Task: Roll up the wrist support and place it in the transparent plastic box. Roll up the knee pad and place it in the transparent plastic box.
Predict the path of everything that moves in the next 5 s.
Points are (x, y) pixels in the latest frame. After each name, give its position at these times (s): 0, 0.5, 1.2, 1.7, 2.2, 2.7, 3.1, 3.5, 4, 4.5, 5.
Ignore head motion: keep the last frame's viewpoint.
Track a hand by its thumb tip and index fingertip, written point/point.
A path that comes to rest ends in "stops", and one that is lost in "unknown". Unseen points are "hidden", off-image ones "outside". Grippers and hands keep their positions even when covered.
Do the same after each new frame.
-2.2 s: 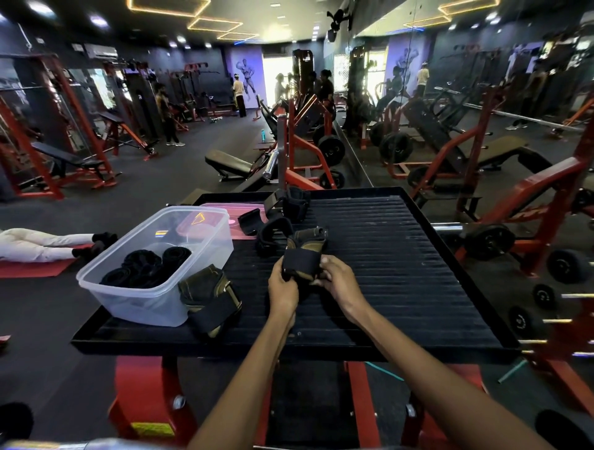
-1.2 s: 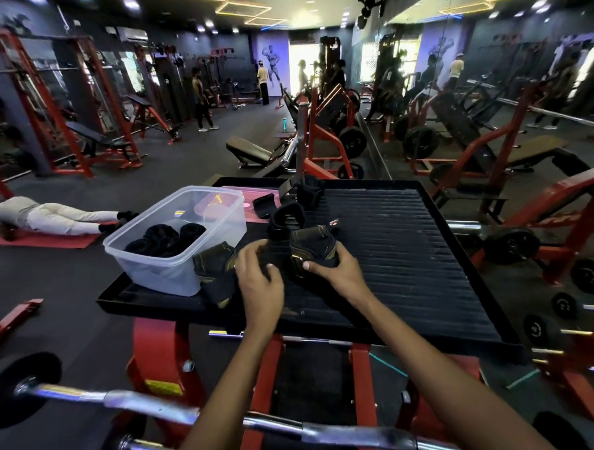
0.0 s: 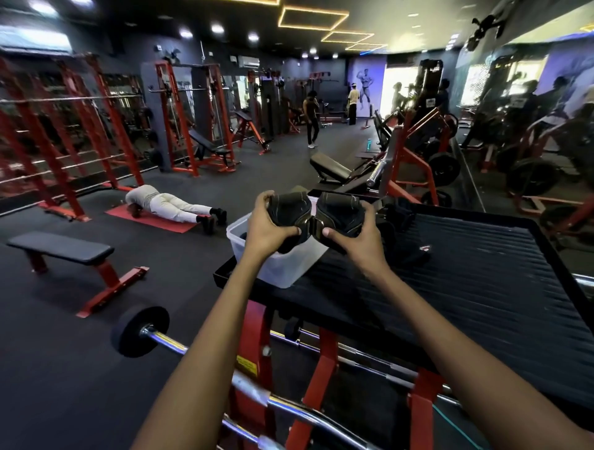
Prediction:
olive and black wrist support: (339, 217) (305, 187) (302, 219) (298, 237) (297, 238) (300, 229) stops
olive and black wrist support: (290, 216) (274, 191) (275, 224) (267, 232) (264, 231) (276, 220) stops
black padded wrap with logo: (394, 243) (394, 243) (394, 243) (394, 243) (394, 243) (394, 243) (394, 243) (394, 243) (373, 239) (374, 242) (398, 271)
left hand: (299, 230)/(278, 196) (279, 207)/(272, 183) (283, 228)/(288, 212) (293, 221)/(291, 222) (286, 215)/(281, 225) (282, 194)/(287, 192) (317, 217)/(322, 215) (358, 273)/(351, 264) (359, 281)/(345, 265) (357, 271)/(343, 262) (366, 260)/(363, 253)
right hand: (325, 233)/(348, 206) (296, 200)/(320, 184) (301, 219)/(313, 201) (296, 213)/(308, 216) (295, 211)/(302, 226) (314, 192)/(309, 193) (340, 213)/(337, 215) (393, 264)/(393, 258) (383, 240)/(378, 216) (397, 234)/(378, 223) (388, 244)/(393, 254)

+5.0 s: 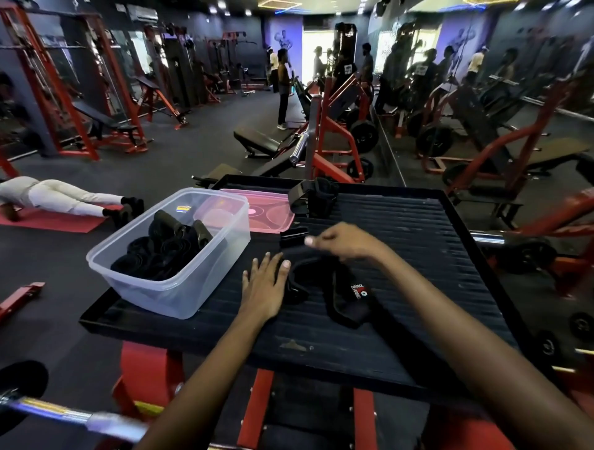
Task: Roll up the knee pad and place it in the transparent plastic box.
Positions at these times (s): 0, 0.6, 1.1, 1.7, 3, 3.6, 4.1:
black padded wrap with logo: (320, 271) (319, 273) (319, 273) (319, 273) (309, 290) (301, 272) (296, 270)
black padded wrap with logo: (314, 198) (308, 196) (349, 220) (399, 276) (307, 328) stops
left hand: (285, 263)/(282, 252) (279, 275)/(279, 256) (280, 277)/(280, 258) (279, 286)/(277, 267) (282, 268)/(285, 256) (242, 261)/(238, 240) (245, 260)/(239, 237)
right hand: (306, 243)/(313, 252) (316, 204)/(323, 187) (363, 228)/(364, 213) (363, 279)/(366, 252) (305, 267)/(301, 265) (346, 274)/(341, 287) (382, 274)/(365, 243)

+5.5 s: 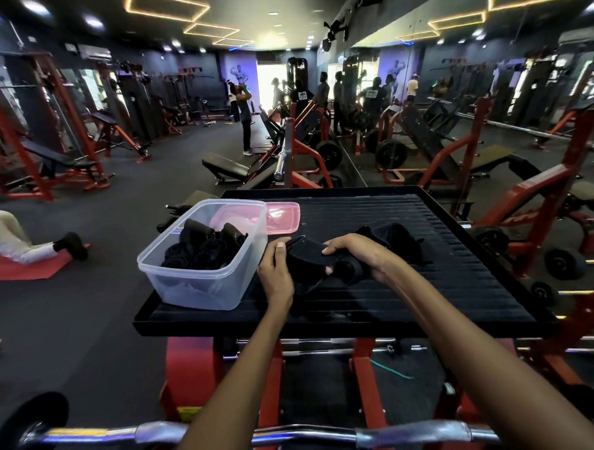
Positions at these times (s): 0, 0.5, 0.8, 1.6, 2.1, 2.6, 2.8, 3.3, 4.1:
black padded wrap with logo: (313, 259) (313, 260) (317, 258) (318, 260) (320, 246) (314, 252) (312, 256) (297, 250) (294, 245)
left hand: (280, 244)/(291, 243) (271, 244)/(280, 243) (283, 241)/(290, 252) (302, 244)/(297, 233) (312, 248)/(303, 232) (286, 254)/(287, 235) (280, 255)/(283, 240) (271, 260)/(271, 238) (278, 258)/(265, 238)
right hand: (324, 254)/(316, 253) (322, 253)/(323, 258) (322, 240)/(323, 244) (307, 228)/(310, 247) (339, 180)/(339, 184) (377, 187)/(368, 214) (369, 235)/(371, 226) (324, 272)/(329, 258) (312, 231)/(298, 240)

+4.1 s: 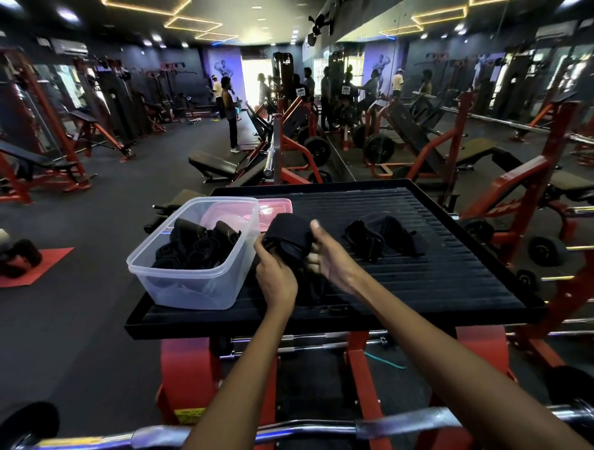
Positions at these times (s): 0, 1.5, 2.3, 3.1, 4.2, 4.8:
black padded wrap with logo: (290, 241) (292, 241) (287, 244) (270, 244) (320, 264) (315, 256)
left hand: (273, 255)/(259, 235) (323, 252)/(277, 226) (312, 248)/(276, 231) (296, 241)/(254, 233) (333, 282)/(308, 241) (330, 270)/(301, 239)
right hand: (307, 226)/(293, 236) (340, 249)/(341, 252) (331, 247)/(327, 260) (314, 259)/(316, 256) (335, 263)/(318, 245) (325, 251)/(328, 245)

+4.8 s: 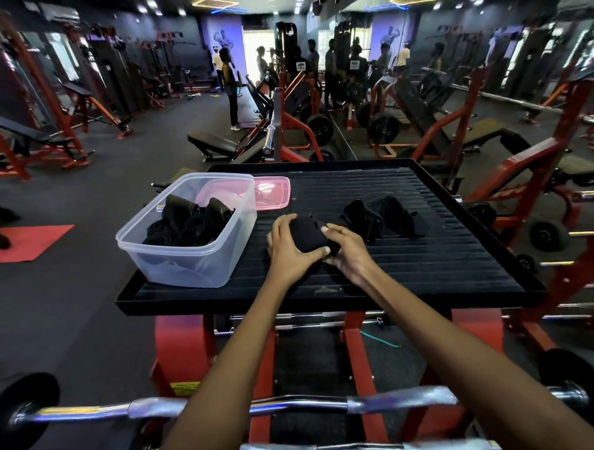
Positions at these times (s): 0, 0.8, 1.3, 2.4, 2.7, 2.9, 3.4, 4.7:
black padded wrap with logo: (311, 236) (310, 237) (306, 247) (287, 253) (279, 252) (278, 251) (292, 259) (283, 257)
black padded wrap with logo: (381, 218) (381, 218) (381, 218) (381, 218) (381, 218) (381, 218) (381, 218) (367, 224)
left hand: (327, 249)/(297, 217) (302, 222)/(294, 207) (301, 224)/(302, 228) (286, 248)/(277, 238) (294, 266)/(271, 240) (294, 260)/(273, 241) (301, 252)/(303, 239) (344, 221)/(334, 207)
right hand: (322, 230)/(325, 224) (317, 239)/(311, 226) (310, 252)/(309, 239) (290, 266)/(291, 237) (289, 262)/(286, 239) (291, 263)/(287, 241) (339, 236)/(335, 229) (408, 207)/(402, 216)

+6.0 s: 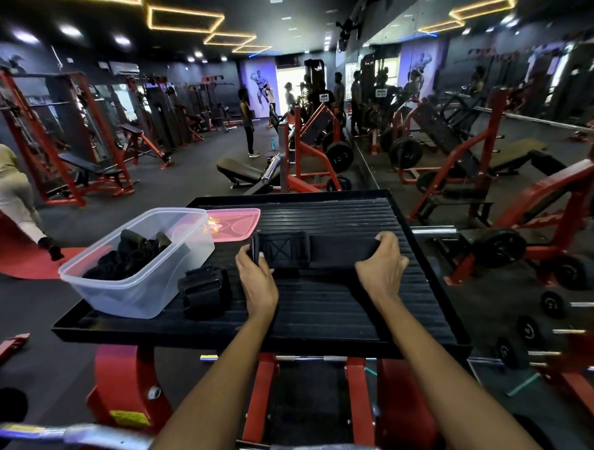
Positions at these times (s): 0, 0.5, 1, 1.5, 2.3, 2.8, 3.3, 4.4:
black padded wrap with logo: (311, 251) (300, 257) (299, 263) (292, 255) (306, 259) (312, 260) (302, 257) (312, 260)
left hand: (257, 254)/(252, 247) (261, 254)/(249, 243) (264, 250)/(254, 238) (256, 251)/(249, 240) (291, 262)/(295, 259) (311, 285)/(296, 260) (294, 269)/(290, 257) (282, 279)/(294, 247)
right hand: (365, 258)/(376, 240) (355, 273)/(349, 238) (335, 267)/(313, 256) (322, 262)/(294, 242) (323, 254)/(318, 246) (330, 256)/(325, 252) (324, 261)/(319, 254) (318, 273)/(306, 249)

